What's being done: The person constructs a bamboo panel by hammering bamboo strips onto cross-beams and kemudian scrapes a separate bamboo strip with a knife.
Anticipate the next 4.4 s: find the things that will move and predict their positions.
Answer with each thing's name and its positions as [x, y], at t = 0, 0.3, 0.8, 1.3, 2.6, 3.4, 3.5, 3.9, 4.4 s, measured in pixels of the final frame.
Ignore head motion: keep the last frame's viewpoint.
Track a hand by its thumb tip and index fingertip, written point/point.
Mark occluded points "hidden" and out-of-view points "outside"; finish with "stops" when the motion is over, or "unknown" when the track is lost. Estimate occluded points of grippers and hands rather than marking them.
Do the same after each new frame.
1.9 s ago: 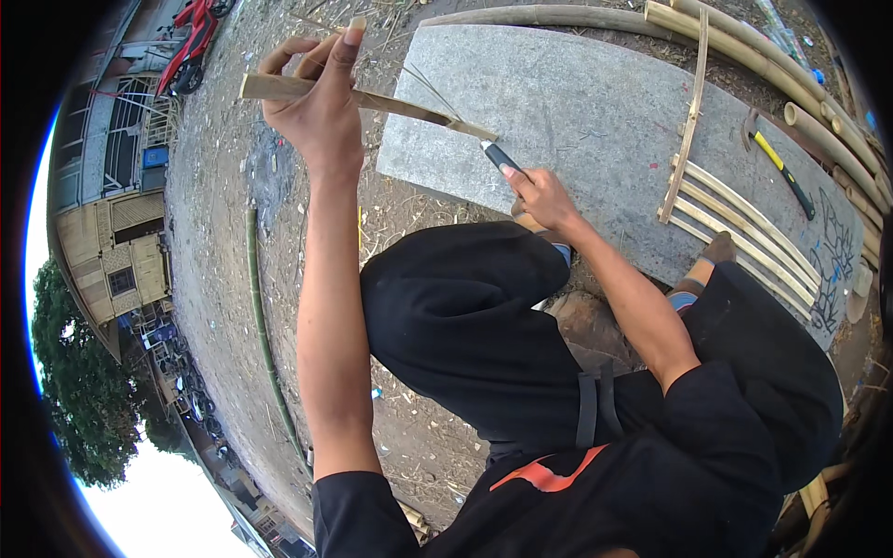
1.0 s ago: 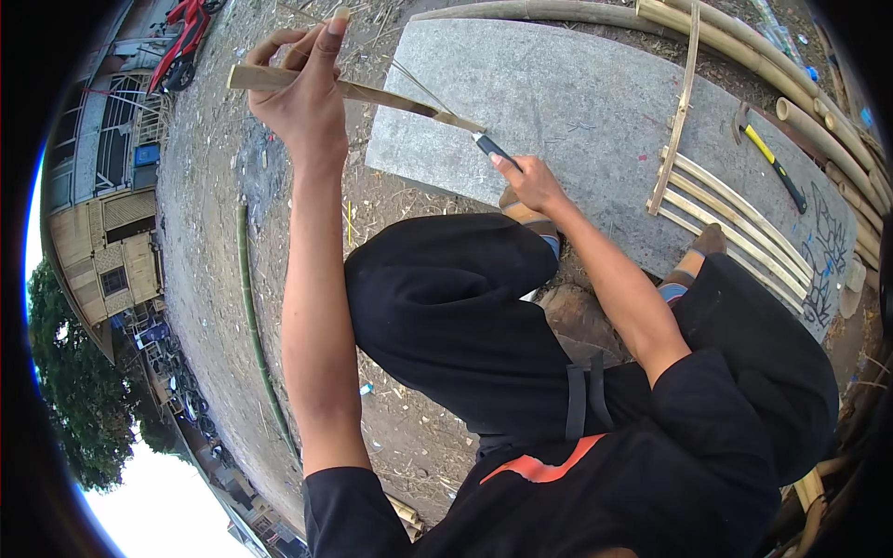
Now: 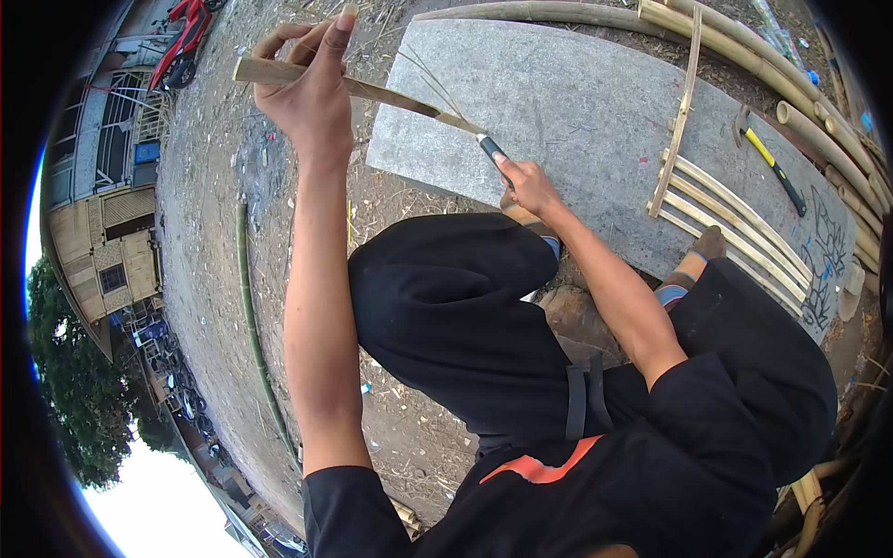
flat bamboo strip: [366, 91] [353, 99] [367, 92] [359, 101] [362, 91] [361, 96] [351, 103] [359, 96] [359, 98]
knife with dark handle: [479, 134] [431, 134] [487, 141] [452, 141] [504, 146] [467, 137] [454, 139] [510, 150] [499, 149]
left hand: [349, 26]/[298, 31] [331, 33]/[287, 42] [345, 26]/[294, 33] [320, 36]/[277, 47] [329, 34]/[283, 42] [325, 35]/[280, 46] [313, 42]/[270, 56] [322, 36]/[277, 49] [326, 31]/[278, 45]
right hand: [495, 158]/[510, 190] [469, 171]/[486, 187] [508, 160]/[518, 190] [484, 169]/[501, 189] [515, 167]/[531, 193] [490, 165]/[514, 188] [488, 167]/[509, 188] [522, 170]/[538, 197] [514, 163]/[531, 196]

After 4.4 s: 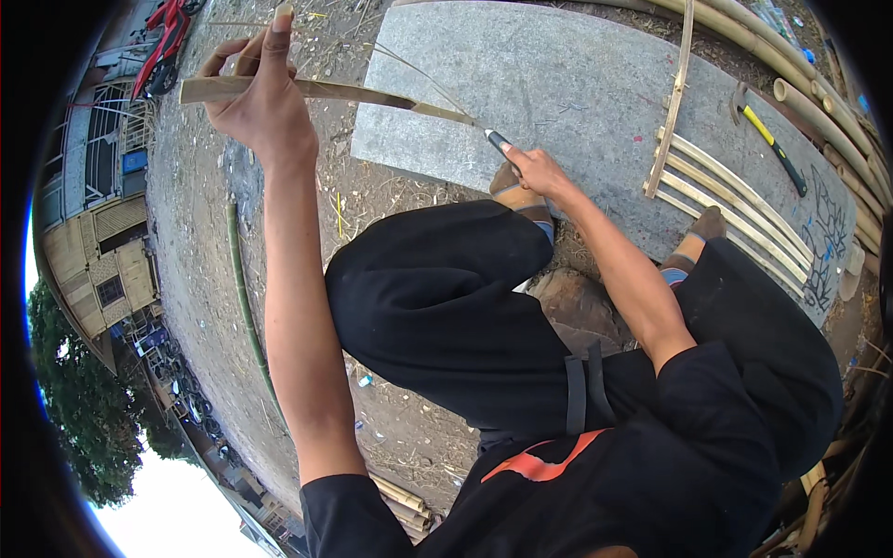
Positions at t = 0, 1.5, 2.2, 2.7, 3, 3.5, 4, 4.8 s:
flat bamboo strip: [329, 91] [332, 89] [315, 102] [316, 106] [316, 100] [340, 97] [330, 86] [309, 98]
knife with dark handle: [487, 133] [498, 134] [451, 126] [513, 141] [488, 126] [375, 72] [382, 70] [369, 88]
left hand: [288, 25]/[240, 45] [283, 22]/[235, 48] [269, 42]/[227, 66] [266, 44]/[229, 71] [259, 34]/[240, 48] [275, 23]/[257, 39] [54, 249]/[55, 267] [219, 113]/[219, 75]
right hand: [503, 146]/[522, 180] [512, 147]/[529, 182] [478, 145]/[510, 169] [530, 149]/[546, 184] [508, 143]/[524, 173] [386, 122]/[408, 125] [387, 124]/[409, 123] [385, 130]/[412, 125]

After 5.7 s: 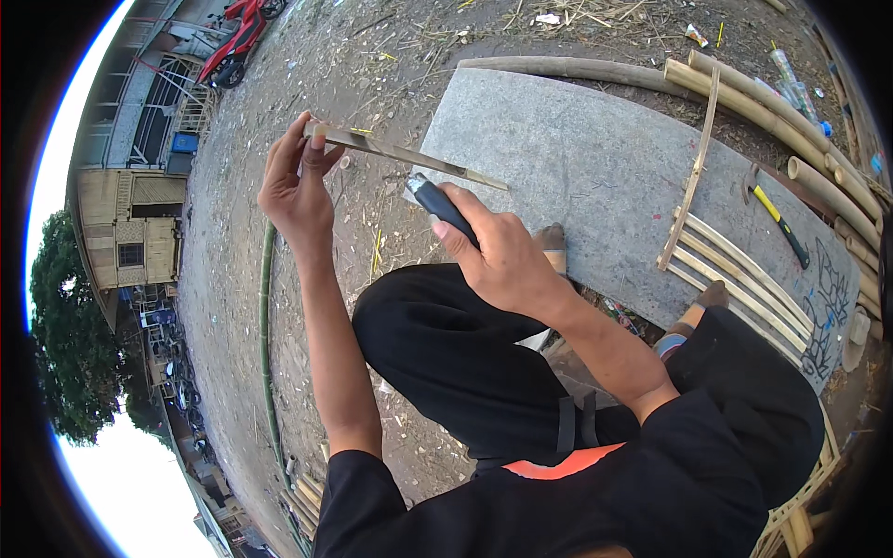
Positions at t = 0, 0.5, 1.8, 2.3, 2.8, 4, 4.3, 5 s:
flat bamboo strip: [398, 152] [399, 159] [396, 166] [385, 173] [388, 174] [375, 178] [371, 179] [367, 188]
knife with dark handle: [417, 184] [431, 199] [466, 203] [463, 212] [468, 210] [455, 214] [434, 213] [474, 218]
left hand: [319, 138]/[309, 116] [300, 142]/[291, 127] [299, 145]/[289, 132] [292, 151]/[284, 140] [289, 150]/[283, 141] [282, 162]/[275, 154] [277, 165]/[270, 159] [266, 181]/[262, 178]
right hand: [438, 229]/[447, 196] [452, 231]/[457, 211] [476, 231]/[491, 229] [475, 234]/[487, 234] [477, 232]/[492, 233] [457, 237]/[469, 243] [454, 231]/[469, 239] [480, 235]/[489, 243]

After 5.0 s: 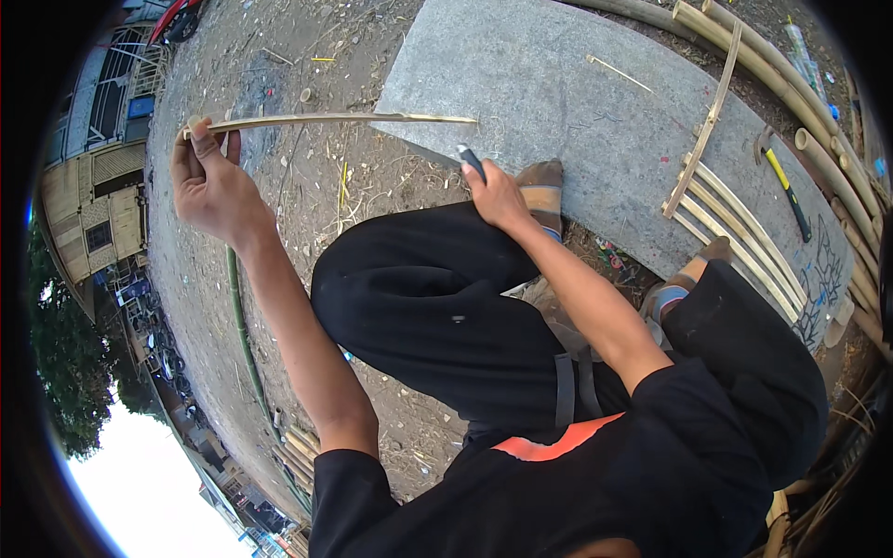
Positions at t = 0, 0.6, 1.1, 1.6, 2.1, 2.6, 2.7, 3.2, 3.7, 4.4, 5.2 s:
flat bamboo strip: [332, 117] [336, 114] [338, 102] [340, 104] [332, 97] [333, 101] [332, 103] [335, 103] [342, 102] [331, 108] [347, 98]
knife with dark handle: [460, 148] [447, 155] [489, 154] [492, 163] [480, 160] [491, 166] [490, 161] [403, 137] [440, 139] [420, 136] [485, 146]
left hand: [203, 128]/[200, 125] [205, 122]/[205, 120] [203, 109]/[204, 105] [212, 104]/[212, 101] [204, 97]/[205, 95] [204, 98]/[205, 95] [199, 103]/[202, 100] [200, 110]/[199, 95] [206, 104]/[205, 90] [195, 115]/[197, 99] [209, 100]/[211, 85]
right hand: [468, 167]/[477, 175] [458, 180]/[471, 185] [487, 180]/[499, 189] [490, 181]/[501, 189] [484, 177]/[495, 187] [489, 180]/[499, 189] [486, 179]/[496, 186] [415, 161]/[431, 171] [446, 162]/[459, 175] [437, 160]/[450, 172] [486, 163]/[495, 176]

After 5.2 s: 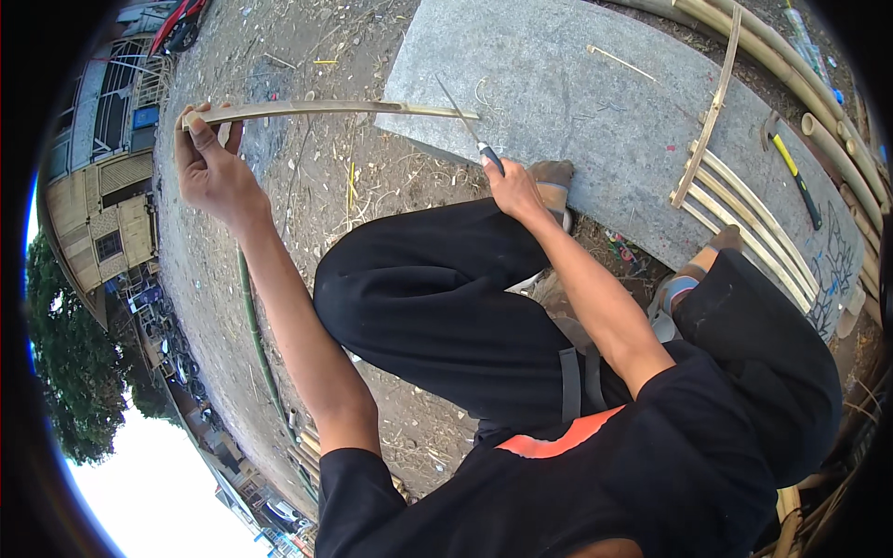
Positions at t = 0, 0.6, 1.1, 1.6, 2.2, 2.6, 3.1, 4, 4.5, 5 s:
knife with dark handle: [480, 142] [471, 146] [489, 158] [443, 130] [423, 144] [466, 142] [465, 142] [469, 144] stops
left hand: [195, 121]/[198, 105] [191, 122]/[193, 103] [200, 112]/[189, 110] [211, 93]/[198, 93] [199, 118]/[194, 117] [208, 113]/[204, 113] [207, 119]/[204, 120] [204, 109]/[202, 109] [202, 116]/[203, 117] [203, 117]/[208, 115]
right hand: [481, 160]/[492, 172] [476, 164]/[487, 173] [493, 174]/[506, 182] [448, 150]/[467, 163] [433, 168]/[452, 173] [469, 157]/[486, 165] [469, 160]/[486, 167] [476, 163]/[490, 172] [473, 162]/[476, 182] [471, 169]/[480, 178]

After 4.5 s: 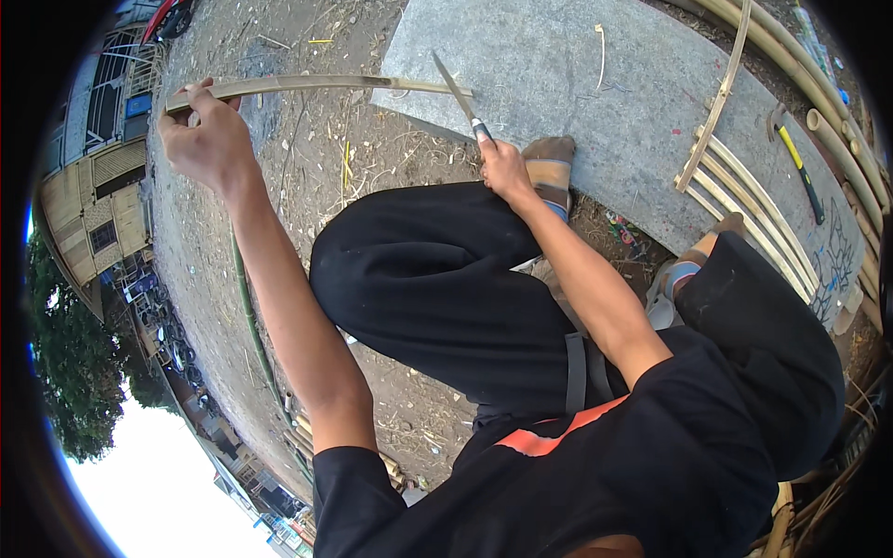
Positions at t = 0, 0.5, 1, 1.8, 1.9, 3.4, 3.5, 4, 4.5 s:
flat bamboo strip: [321, 81] [326, 75] [321, 78] [326, 80] [324, 81] [353, 40] [378, 43] [451, 11] [453, 66]
knife with dark handle: [473, 119] [477, 121] [482, 121] [496, 124] [491, 126] [479, 59] [454, 79] [492, 35] [489, 6]
left hand: [196, 83]/[197, 85] [196, 84]/[202, 83] [196, 84]/[200, 85] [194, 90]/[196, 93] [194, 92]/[197, 94] outside outside [417, 65]/[396, 42] [416, 91]/[420, 56]
right hand: [478, 136]/[481, 157] [476, 143]/[485, 153] [484, 141]/[493, 154] [498, 145]/[502, 160] [498, 144]/[501, 160] [471, 116]/[477, 110] [464, 126]/[464, 124] [469, 88]/[476, 99] [459, 54]/[466, 71]

